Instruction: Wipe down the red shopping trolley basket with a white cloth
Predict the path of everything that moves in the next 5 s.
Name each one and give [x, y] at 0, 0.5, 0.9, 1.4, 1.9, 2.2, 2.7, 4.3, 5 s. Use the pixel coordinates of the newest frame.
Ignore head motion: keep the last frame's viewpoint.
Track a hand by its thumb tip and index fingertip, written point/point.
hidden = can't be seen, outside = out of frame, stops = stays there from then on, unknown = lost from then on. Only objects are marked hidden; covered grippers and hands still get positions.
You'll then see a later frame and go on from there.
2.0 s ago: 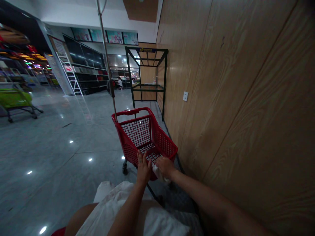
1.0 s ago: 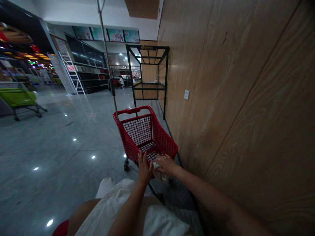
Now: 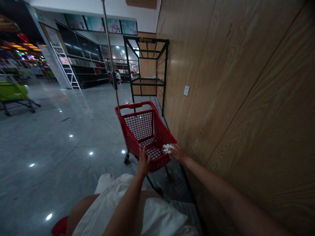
red shopping trolley: [147, 138] [148, 138] [148, 138] [147, 138] [148, 137] [149, 138] [148, 137] [157, 133] [157, 134]
white cloth: [168, 149] [158, 159] [161, 154] [168, 151] [158, 159] [169, 150] [166, 149] hidden [161, 141]
left hand: [149, 156]/[145, 145] [147, 157]/[142, 146] [148, 156]/[142, 145] [148, 156]/[143, 145] [147, 156]/[142, 145] [152, 159]/[144, 146] [147, 157]/[142, 147] [145, 160]/[148, 150] [145, 161]/[147, 151]
right hand: [171, 152]/[168, 150] [157, 161]/[155, 159] [160, 157]/[158, 155] [171, 152]/[168, 151] [158, 161]/[156, 157] [171, 152]/[168, 150] [168, 152]/[166, 149] unknown

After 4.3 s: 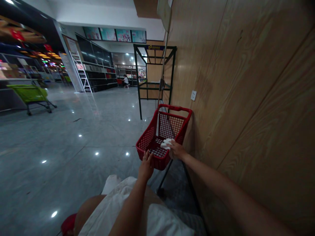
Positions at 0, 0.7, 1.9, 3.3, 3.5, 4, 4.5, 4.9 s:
red shopping trolley: [163, 137] [163, 138] [161, 139] [164, 143] [166, 143] [168, 145] [166, 146] [163, 144]
white cloth: hidden [167, 145] [162, 154] [149, 162] [160, 160] [180, 153] [195, 143] [173, 149]
left hand: [150, 164]/[153, 153] [150, 165]/[152, 154] [156, 164]/[155, 161] [142, 160]/[142, 150] [140, 160]/[142, 149] [152, 159]/[153, 147] [159, 160]/[161, 146] [159, 159]/[160, 146]

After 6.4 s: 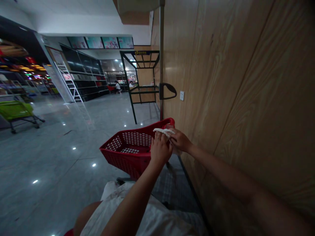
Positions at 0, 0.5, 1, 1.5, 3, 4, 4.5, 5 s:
red shopping trolley: [141, 149] [141, 149] [139, 149] [138, 147] [138, 143] [142, 145] [144, 147] [147, 147]
white cloth: [164, 132] [160, 136] [159, 131] [163, 125] [160, 150] [153, 150] [154, 153] [155, 156]
left hand: [169, 143]/[165, 134] [169, 147]/[164, 149] [164, 151]/[161, 155] [159, 151]/[156, 157] [160, 141]/[153, 131] [138, 145]/[138, 136] [143, 148]/[136, 148] [144, 153]/[137, 149]
right hand: [170, 138]/[164, 133] [163, 142]/[159, 140] [162, 133]/[158, 133] [166, 127]/[163, 129] [158, 144]/[153, 140] [150, 138]/[147, 139] [149, 140]/[148, 142] [151, 151]/[149, 149]

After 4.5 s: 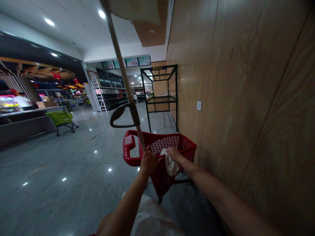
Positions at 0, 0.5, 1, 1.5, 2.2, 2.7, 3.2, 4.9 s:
red shopping trolley: [161, 156] [164, 157] [166, 154] [160, 157] [156, 159] [155, 161] [154, 161] [146, 145]
white cloth: [171, 164] [172, 168] [162, 164] [178, 171] [142, 172] [157, 179] [159, 178] [156, 157]
left hand: [161, 158]/[154, 157] [161, 163]/[154, 158] [153, 154]/[154, 152] [142, 158]/[142, 153] [133, 161]/[136, 157] [131, 162]/[135, 158] [130, 163]/[134, 158] [137, 153]/[139, 144]
right hand: [166, 150]/[164, 151] [168, 162]/[166, 159] [159, 154]/[155, 151] [175, 162]/[176, 162] [141, 160]/[139, 159] [155, 166]/[153, 165] [160, 167]/[158, 167] [153, 150]/[153, 149]

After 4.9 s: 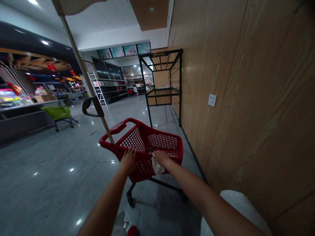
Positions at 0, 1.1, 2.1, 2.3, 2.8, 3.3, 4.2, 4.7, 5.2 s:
red shopping trolley: [145, 151] [159, 146] stops
white cloth: [157, 165] [174, 173] [168, 163] [168, 167] [167, 165] [167, 161] [175, 158] [167, 166] [167, 166]
left hand: [135, 162]/[137, 149] [158, 159]/[160, 154] [163, 164]/[164, 164] [162, 165]/[163, 166] [163, 171]/[162, 161] [163, 168]/[163, 159] [161, 165]/[160, 158] [161, 167]/[161, 158] [165, 167]/[164, 159]
right hand: [154, 157]/[154, 155] [176, 169]/[171, 166] [167, 172]/[163, 165] [172, 170]/[165, 165] [167, 174]/[162, 169] [169, 172]/[164, 167] [178, 165]/[171, 160] [170, 171]/[163, 166] [168, 173]/[164, 163]

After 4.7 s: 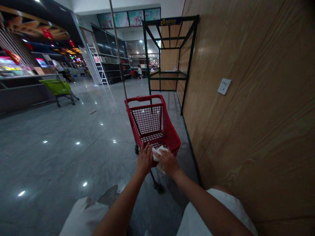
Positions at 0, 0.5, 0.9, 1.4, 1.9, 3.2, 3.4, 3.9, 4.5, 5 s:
white cloth: [158, 153] [159, 154] [166, 153] [157, 160] [156, 155] [168, 150] [168, 150] [158, 156] [159, 153] [168, 151]
left hand: [152, 154]/[153, 146] [156, 154]/[157, 146] [153, 156]/[154, 147] [148, 157]/[149, 148] [147, 156]/[148, 149] [148, 156]/[150, 149] [148, 156]/[150, 149] [150, 159]/[152, 155] stops
right hand: [161, 159]/[155, 153] [158, 161]/[156, 150] [165, 156]/[164, 151] [156, 159]/[155, 157] [154, 159]/[151, 157] [171, 152]/[167, 151] [171, 151]/[167, 151] [159, 158]/[157, 158] [158, 162]/[156, 156] [166, 164]/[162, 154]

